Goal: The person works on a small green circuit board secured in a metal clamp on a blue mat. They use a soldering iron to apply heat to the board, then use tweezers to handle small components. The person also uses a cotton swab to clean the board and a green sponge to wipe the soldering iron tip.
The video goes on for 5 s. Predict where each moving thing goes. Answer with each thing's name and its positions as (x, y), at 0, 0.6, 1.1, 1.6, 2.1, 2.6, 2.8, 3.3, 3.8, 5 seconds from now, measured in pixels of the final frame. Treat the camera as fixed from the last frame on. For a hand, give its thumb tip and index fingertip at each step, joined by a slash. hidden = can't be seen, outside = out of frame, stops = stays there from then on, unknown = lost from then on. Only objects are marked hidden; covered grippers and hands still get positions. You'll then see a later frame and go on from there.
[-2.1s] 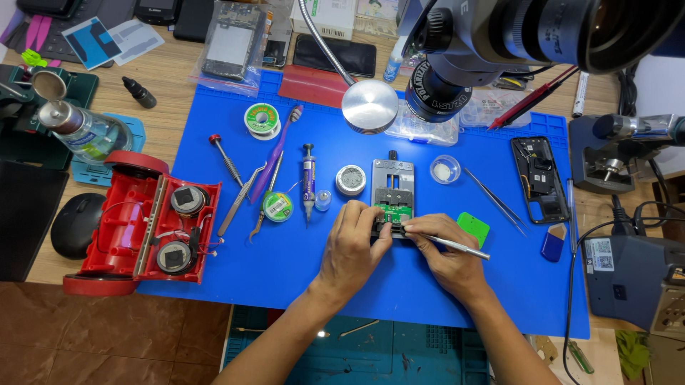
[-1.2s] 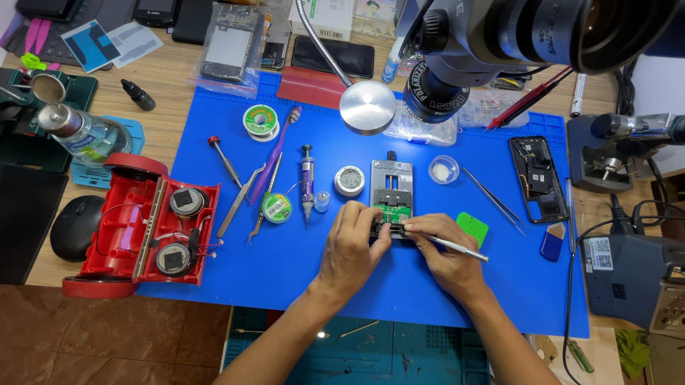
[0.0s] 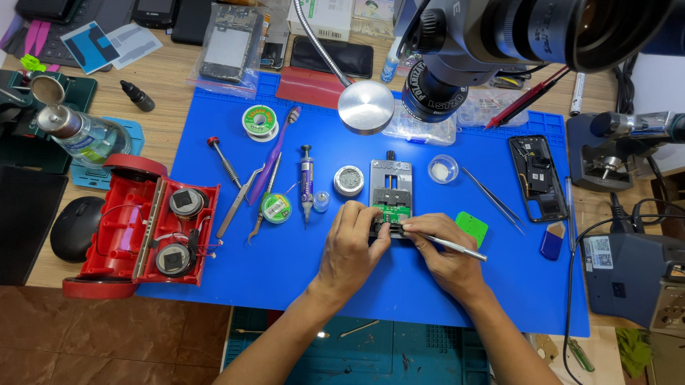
silver precision knife: (451, 245) (452, 244) (473, 238) (459, 208) (510, 259) (459, 245) (452, 241) stops
left hand: (384, 224)/(381, 215) (383, 224)/(381, 215) (395, 236)/(396, 222) (390, 236)/(381, 233) (415, 246)/(386, 208) (380, 226)/(380, 213) (376, 221)/(381, 213) stops
right hand: (406, 228)/(404, 229) (407, 228)/(405, 229) (432, 216)/(433, 215) (451, 221)/(466, 249) (465, 238)/(464, 225) (420, 226)/(416, 216) (413, 231)/(411, 223) (408, 226)/(410, 223) stops

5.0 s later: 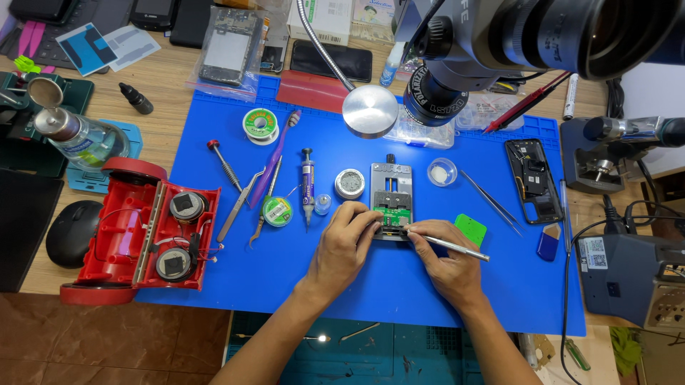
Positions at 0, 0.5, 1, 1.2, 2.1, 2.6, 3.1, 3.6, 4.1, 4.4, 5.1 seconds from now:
silver precision knife: (451, 245) (451, 244) (451, 245) (450, 245) (467, 244) (485, 244) (502, 244) (519, 244) stops
grey metal circuit board clamp: (391, 200) (391, 200) (391, 199) (392, 200) (392, 200) (393, 204) (398, 199) (402, 243) (409, 245) (406, 240) (405, 239)
small green circuit board: (395, 217) (395, 217) (394, 217) (395, 217) (395, 218) (394, 221) (404, 221) (379, 241) (386, 238) stops
left hand: (378, 222)/(382, 215) (378, 222)/(382, 215) (378, 222)/(382, 215) (378, 222)/(382, 215) (378, 222)/(382, 214) (369, 221)/(379, 211) (427, 242)/(387, 189) (367, 282)/(392, 214) (389, 273)/(398, 211) (384, 263)/(398, 213) (383, 258)/(392, 211)
right hand: (410, 231)/(411, 230) (410, 231)/(410, 231) (410, 231)/(410, 231) (410, 231)/(410, 231) (428, 229)/(424, 234) (402, 264)/(408, 266) (492, 243)/(518, 220) (432, 265)/(449, 226) (463, 254)/(465, 233) (448, 263)/(445, 240) (448, 250)/(443, 233)

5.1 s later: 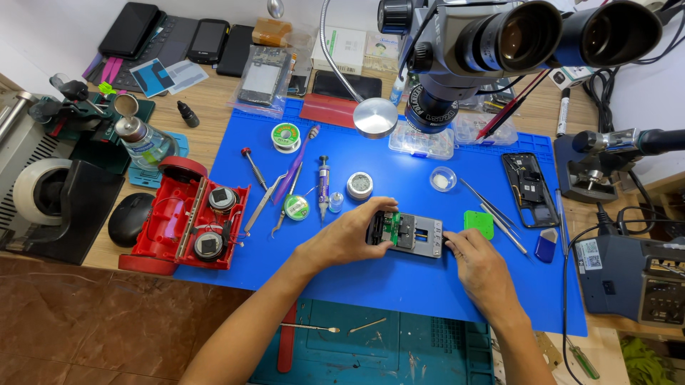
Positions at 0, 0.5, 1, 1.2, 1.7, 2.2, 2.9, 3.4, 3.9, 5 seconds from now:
left hand: (389, 247)/(397, 205) (390, 246)/(396, 203) (391, 246)/(396, 203) (391, 246)/(396, 204) (390, 246)/(396, 205) (390, 246)/(396, 208) (390, 248)/(397, 209) (388, 250)/(397, 201) (387, 250)/(394, 202) (387, 248)/(382, 216)

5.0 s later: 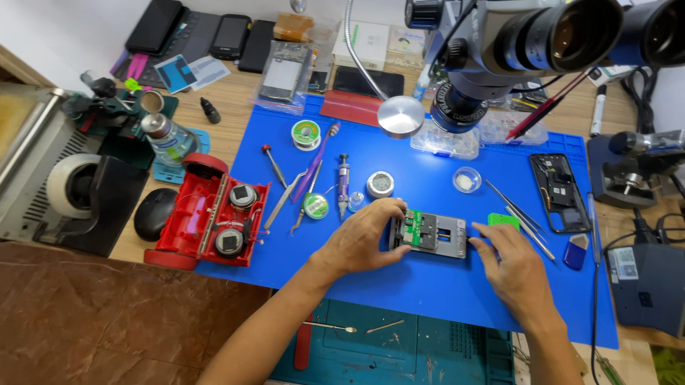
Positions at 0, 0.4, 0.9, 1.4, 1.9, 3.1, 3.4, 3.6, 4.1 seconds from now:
purple-labelled flux syringe: (342, 186) (342, 186) (342, 186) (342, 186) (342, 186) (342, 186) (343, 195) (340, 183) (381, 269)
left hand: (408, 250)/(404, 217) (410, 245)/(410, 203) (410, 244)/(410, 202) (409, 250)/(405, 209) (403, 243)/(402, 229) (304, 187)/(309, 186) (350, 171)/(337, 162) (349, 166)/(335, 150) (390, 253)/(398, 222)
right hand: (474, 246)/(472, 225) (471, 249)/(470, 233) (472, 248)/(469, 231) (471, 248)/(471, 234) (472, 246)/(472, 233) (498, 249)/(500, 246) (472, 250)/(474, 264) (477, 249)/(474, 265) (437, 271)/(438, 239)

